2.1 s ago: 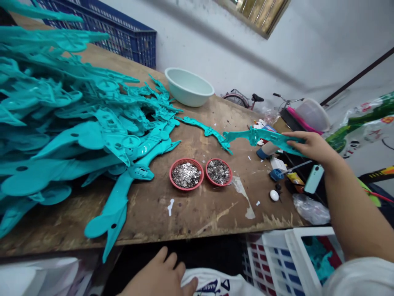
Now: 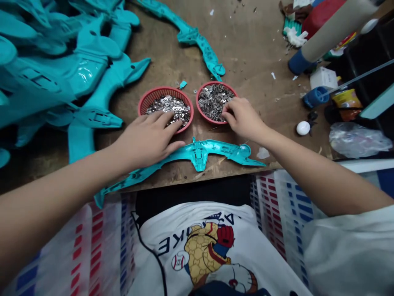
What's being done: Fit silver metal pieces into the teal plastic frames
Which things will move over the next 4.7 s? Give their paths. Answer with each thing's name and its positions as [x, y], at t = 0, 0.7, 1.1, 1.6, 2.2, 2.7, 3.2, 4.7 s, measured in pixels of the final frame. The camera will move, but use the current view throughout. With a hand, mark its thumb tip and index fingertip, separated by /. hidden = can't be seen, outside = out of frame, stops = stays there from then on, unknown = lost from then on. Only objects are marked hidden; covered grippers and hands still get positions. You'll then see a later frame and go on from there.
small silver metal piece: hidden hidden hidden [219, 115] [220, 139] [220, 140] hidden hidden
left hand: [184, 140]/[184, 125] [170, 124]/[174, 118] [164, 119]/[169, 116] [188, 159]/[193, 162] [183, 163]/[187, 167] [183, 164]/[190, 170] [182, 167]/[193, 168] [192, 156]/[196, 159]
right hand: [221, 113]/[220, 115] [223, 111]/[221, 113] [225, 104]/[220, 100] [221, 120]/[215, 122] [217, 141]/[217, 140] [226, 138]/[219, 140] [224, 140]/[221, 143] [218, 144]/[219, 146]

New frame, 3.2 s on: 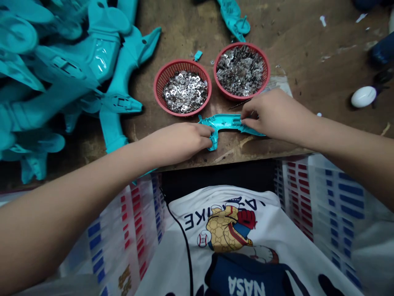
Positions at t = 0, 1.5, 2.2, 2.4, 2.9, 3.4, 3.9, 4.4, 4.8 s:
left hand: [201, 149]/[212, 151] [211, 137]/[215, 141] [232, 130]/[208, 121] [229, 131]/[217, 127] [214, 153]/[222, 141] stops
right hand: [247, 119]/[242, 123] [240, 124]/[240, 126] [224, 130]/[214, 135] [225, 125]/[216, 132] [235, 118]/[228, 124] [237, 123]/[233, 126] [236, 125]/[238, 125] [234, 121]/[234, 121] [236, 117]/[234, 124]

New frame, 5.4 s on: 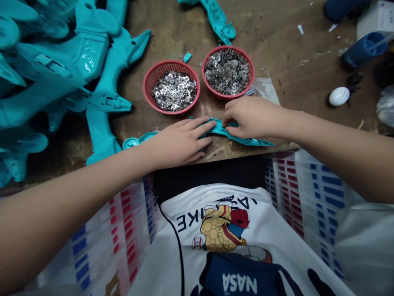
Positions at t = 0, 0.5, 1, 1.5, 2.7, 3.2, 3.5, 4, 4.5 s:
left hand: [202, 151]/[209, 141] [202, 151]/[209, 141] [202, 151]/[210, 141] [203, 153]/[209, 142] [203, 153]/[210, 138] [212, 145]/[215, 132] [212, 151]/[216, 142] [206, 149]/[215, 133] [205, 149]/[215, 133]
right hand: [229, 126]/[226, 128] [227, 129]/[227, 130] [227, 129]/[227, 128] [234, 129]/[229, 132] [225, 120]/[218, 123] [214, 123]/[209, 128] [215, 131]/[211, 135] [218, 123]/[215, 129] [219, 122]/[216, 128]

